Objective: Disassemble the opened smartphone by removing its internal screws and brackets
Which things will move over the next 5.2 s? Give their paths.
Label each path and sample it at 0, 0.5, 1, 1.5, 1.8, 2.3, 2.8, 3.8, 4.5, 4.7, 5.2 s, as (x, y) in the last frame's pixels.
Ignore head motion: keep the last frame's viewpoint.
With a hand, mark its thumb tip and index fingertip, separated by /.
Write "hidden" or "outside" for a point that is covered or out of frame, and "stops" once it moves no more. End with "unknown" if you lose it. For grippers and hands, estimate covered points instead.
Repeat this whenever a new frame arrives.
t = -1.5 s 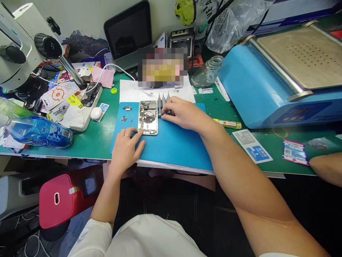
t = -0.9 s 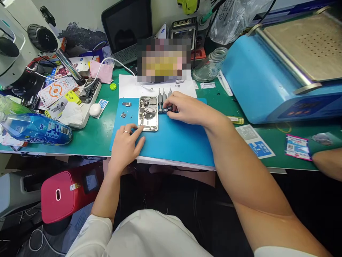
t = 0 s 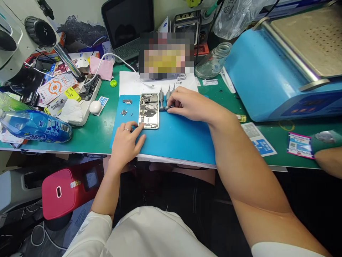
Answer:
dark gray precision screwdriver: (161, 98) (161, 98) (161, 98) (161, 98) (161, 98) (161, 98) (161, 98) (162, 98) (165, 98) (166, 96) (167, 92)
right hand: (168, 111)/(170, 109) (168, 111)/(164, 108) (172, 112)/(163, 108) (175, 114)/(165, 102) (171, 113)/(164, 103) (164, 113)/(165, 108) (165, 113)/(165, 108) (160, 110)/(162, 109) (162, 102)/(168, 101) (165, 97)/(170, 97) (169, 86)/(160, 85)

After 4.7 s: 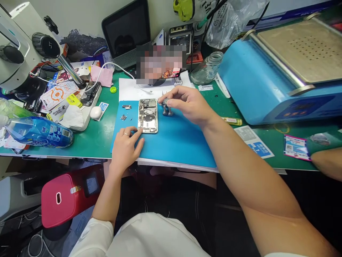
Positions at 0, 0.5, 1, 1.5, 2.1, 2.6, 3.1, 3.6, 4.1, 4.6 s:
dark gray precision screwdriver: (164, 102) (164, 98) (165, 95) (166, 93) (154, 110) (151, 113) (150, 114) (148, 116) (147, 118) (149, 115)
right hand: (162, 102)/(168, 102) (166, 93)/(158, 91) (164, 94)/(157, 89) (162, 100)/(161, 82) (149, 118)/(148, 101) (148, 118)/(145, 104) (147, 120)/(142, 107) (146, 123)/(140, 110) (144, 124)/(139, 112) (146, 120)/(139, 107)

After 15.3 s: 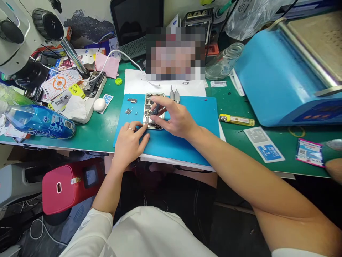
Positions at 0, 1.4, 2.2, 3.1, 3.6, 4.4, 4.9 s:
dark gray precision screwdriver: (156, 110) (160, 106) (161, 105) (161, 104) (161, 103) stops
left hand: (148, 133)/(148, 125) (148, 134)/(153, 125) (138, 133)/(139, 127) (143, 135)/(142, 126) (144, 133)/(143, 124) (140, 123)/(141, 125) (135, 122)/(136, 124)
right hand: (152, 117)/(148, 101) (157, 115)/(155, 92) (158, 115)/(157, 93) (158, 114)/(158, 90) (158, 114)/(156, 91) (160, 112)/(158, 89) (161, 110)/(158, 88)

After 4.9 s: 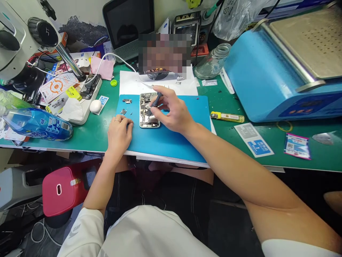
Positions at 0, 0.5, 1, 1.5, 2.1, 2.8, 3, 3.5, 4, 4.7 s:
dark gray precision screwdriver: (154, 102) (150, 104) (149, 105) (148, 105) (146, 108) (142, 111) (141, 110) (142, 108) (138, 109) (142, 105)
left hand: (130, 123)/(132, 125) (142, 134)/(142, 128) (136, 125)/(139, 121) (138, 128)/(137, 123) (144, 130)/(139, 123) (144, 132)/(140, 122) (144, 131)/(140, 120) (143, 131)/(140, 121) (143, 131)/(140, 124) (144, 131)/(140, 120)
right hand: (153, 110)/(149, 90) (149, 114)/(145, 93) (148, 115)/(145, 93) (146, 114)/(143, 94) (144, 116)/(140, 97) (139, 120)/(134, 105) (140, 117)/(132, 105) (141, 114)/(133, 101) (139, 114)/(130, 103) (139, 110)/(133, 98)

